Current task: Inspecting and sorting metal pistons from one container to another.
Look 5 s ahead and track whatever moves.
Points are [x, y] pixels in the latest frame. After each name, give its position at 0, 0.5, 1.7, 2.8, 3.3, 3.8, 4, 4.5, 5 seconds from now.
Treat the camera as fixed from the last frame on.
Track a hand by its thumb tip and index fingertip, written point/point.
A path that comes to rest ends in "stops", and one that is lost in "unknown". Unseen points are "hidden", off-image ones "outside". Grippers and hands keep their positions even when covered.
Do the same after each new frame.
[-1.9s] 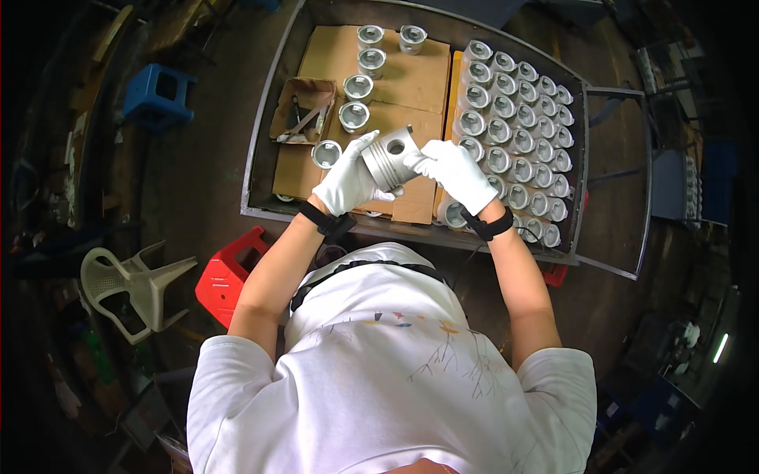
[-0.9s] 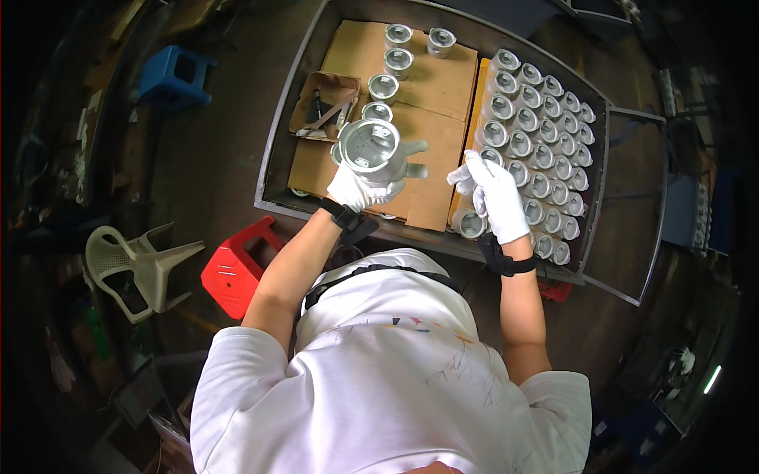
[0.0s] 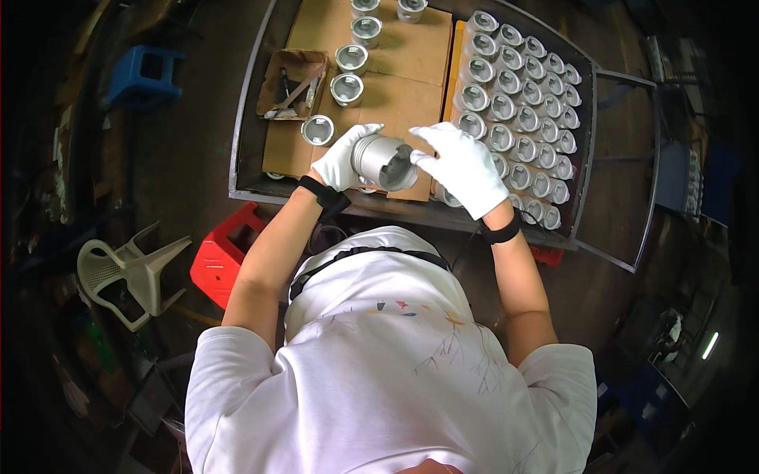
silver metal piston: [385, 164] [395, 185] [419, 186] [415, 191] [415, 193] [417, 191] [414, 192] [417, 194] [416, 188]
left hand: [376, 125]/[394, 144] [394, 159]/[406, 174] [331, 161]/[347, 171] [402, 160]/[393, 159] [401, 156]/[392, 154] [405, 154]/[398, 153] stops
right hand: [420, 156]/[419, 136] [408, 174]/[402, 165] [425, 191]/[428, 198] [422, 195]/[425, 202] [422, 198]/[424, 206] [424, 196]/[427, 203] [424, 195]/[428, 202] [424, 199]/[426, 206] [426, 194]/[430, 200]

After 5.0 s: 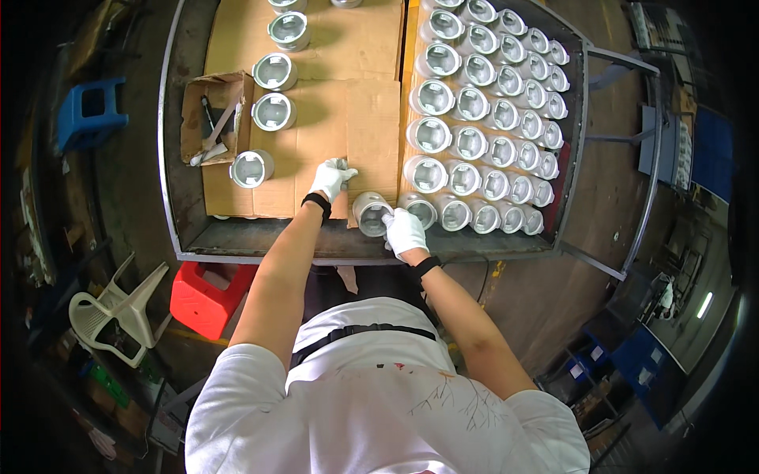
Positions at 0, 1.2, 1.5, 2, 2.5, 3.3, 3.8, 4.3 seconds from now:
silver metal piston: [251, 168] [251, 168] [251, 168] [251, 168] [251, 168] [284, 192] [322, 199] [333, 202]
left hand: [357, 171]/[351, 170] [332, 157]/[335, 150] [287, 189]/[293, 180] [251, 203]/[259, 194] [213, 215]/[221, 204] [227, 217]/[238, 208] [277, 198]/[310, 196] [298, 190]/[335, 192]
right hand: [385, 217]/[391, 222] [389, 214]/[394, 213] [390, 214]/[393, 210] [394, 209]/[395, 213] [334, 190]/[344, 185] [297, 179]/[297, 183] [349, 181]/[342, 189] [363, 191]/[361, 196]

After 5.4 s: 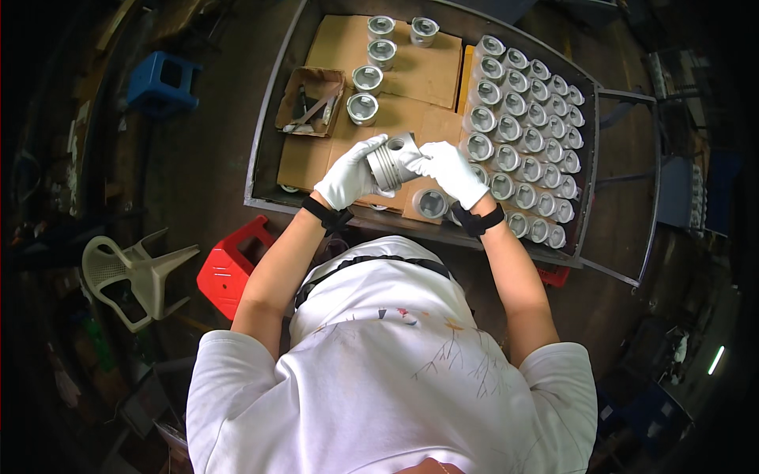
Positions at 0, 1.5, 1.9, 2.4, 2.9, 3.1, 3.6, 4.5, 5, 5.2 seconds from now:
silver metal piston: [395, 162] [362, 169] [387, 172] [439, 173] [435, 175] [441, 173] stops
silver metal piston: [362, 109] [362, 109] [362, 109] [362, 109] [362, 109] [362, 109] [373, 115] [412, 159] [418, 156] [418, 154]
left hand: [375, 138]/[392, 142] [356, 129]/[395, 140] [369, 143]/[393, 143] [350, 176]/[365, 179] [326, 176]/[340, 179] [319, 179]/[333, 180] [282, 191]/[297, 189] [385, 146]/[408, 162] [395, 138]/[414, 143] [401, 142]/[405, 140]
right hand: [413, 164]/[415, 163] [433, 142]/[428, 166] [405, 181]/[405, 192] [446, 176]/[447, 181] [452, 176]/[455, 177] [421, 148]/[424, 150] [371, 128]/[375, 125] [432, 153]/[422, 160] [433, 169]/[427, 158] [432, 168]/[427, 160]

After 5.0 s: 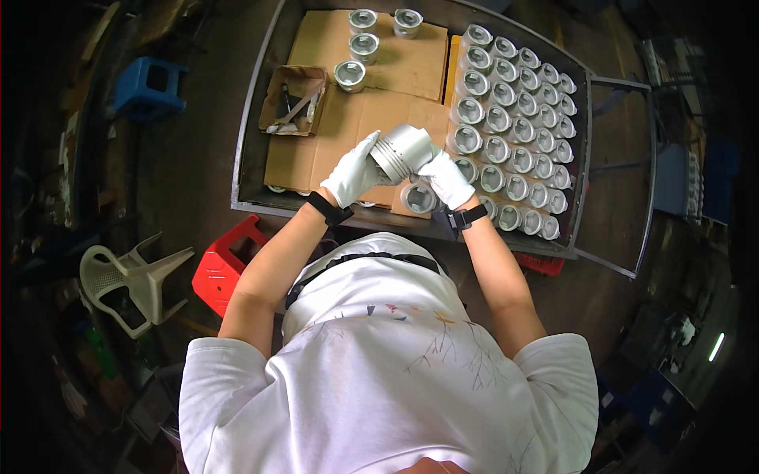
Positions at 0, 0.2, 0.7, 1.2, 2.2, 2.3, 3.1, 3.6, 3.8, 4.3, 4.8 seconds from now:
silver metal piston: [401, 153] [401, 150] [390, 154] [387, 160] [382, 192] [385, 190] [432, 136] stops
silver metal piston: [350, 76] [350, 76] [350, 76] [350, 76] [350, 76] [350, 76] [350, 76] [350, 76] [356, 77] [362, 128] [395, 148]
left hand: [377, 135]/[398, 139] [383, 139]/[388, 136] [367, 133]/[387, 137] [367, 141]/[388, 149] [375, 206]/[393, 183] [376, 193]/[394, 183] [322, 168]/[343, 178] [295, 182]/[316, 188] [276, 193]/[298, 197] [316, 154]/[336, 163] [370, 136]/[393, 155]
right hand: [418, 164]/[411, 153] [417, 164]/[412, 156] [408, 158]/[416, 157] [407, 124]/[411, 154] [388, 175]/[390, 171] [393, 172]/[395, 169] [441, 140]/[444, 144] [350, 89]/[354, 85] [358, 89]/[360, 91] [389, 119]/[388, 125] [418, 142]/[410, 146]

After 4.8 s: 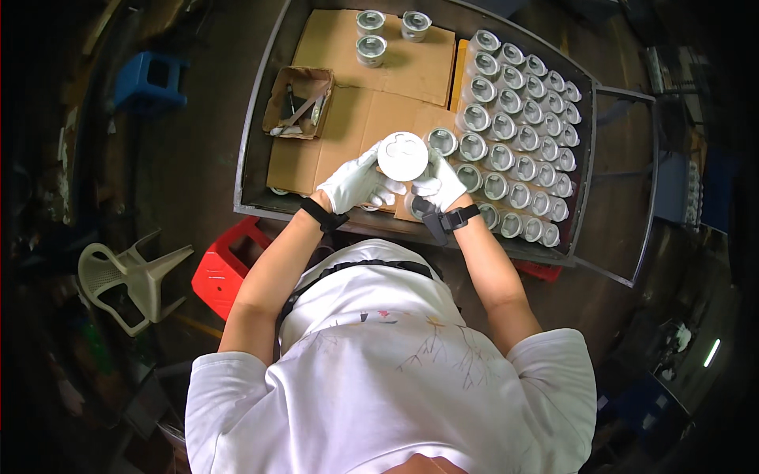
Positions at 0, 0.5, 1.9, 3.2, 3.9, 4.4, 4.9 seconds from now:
silver metal piston: [402, 156] [412, 156] [378, 162] [439, 106] stops
silver metal piston: [370, 51] [370, 51] [370, 51] [370, 51] [370, 51] [379, 54] [381, 120]
left hand: [377, 144]/[399, 163] [386, 137]/[410, 143] [359, 135]/[385, 147] [358, 144]/[379, 159] [328, 171]/[348, 179] [280, 195]/[302, 199] [320, 154]/[341, 161]
right hand: [424, 149]/[416, 154] [427, 166]/[422, 152] [420, 116]/[413, 148] [445, 104]/[452, 111] [435, 89]/[437, 92] [380, 59]/[381, 63] [406, 111]/[405, 117]

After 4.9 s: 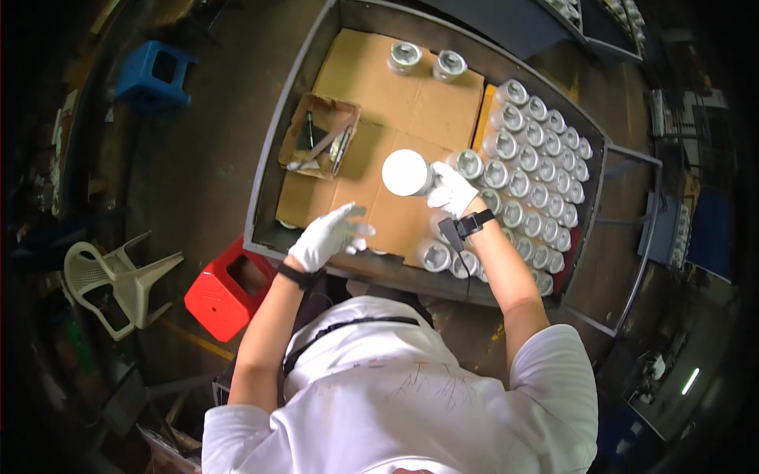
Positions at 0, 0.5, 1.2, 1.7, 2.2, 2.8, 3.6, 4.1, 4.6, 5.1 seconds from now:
silver metal piston: [408, 173] [426, 227] [440, 231] [431, 246] [416, 245] [412, 245] [470, 140] [467, 135] [462, 142] [462, 142]
silver metal piston: [448, 66] [448, 66] [448, 66] [448, 66] [448, 66] [448, 66] [448, 66] [448, 66] [447, 66] [434, 98]
left hand: [347, 207]/[365, 213] [409, 210]/[436, 225] [427, 219]/[426, 205] [416, 221]/[432, 220] [407, 221]/[428, 229] [402, 209]/[421, 226] [401, 202]/[418, 204] [364, 223]/[381, 224] [352, 234]/[368, 233] [339, 235]/[356, 234]
right hand: [434, 164]/[431, 171] [447, 211]/[447, 221] [451, 245]/[446, 238] [447, 242]/[444, 240] [461, 206]/[449, 227] [435, 241]/[441, 212] [479, 147]/[478, 151] [479, 137]/[483, 138] [445, 79]/[448, 75] [449, 96]/[447, 97]

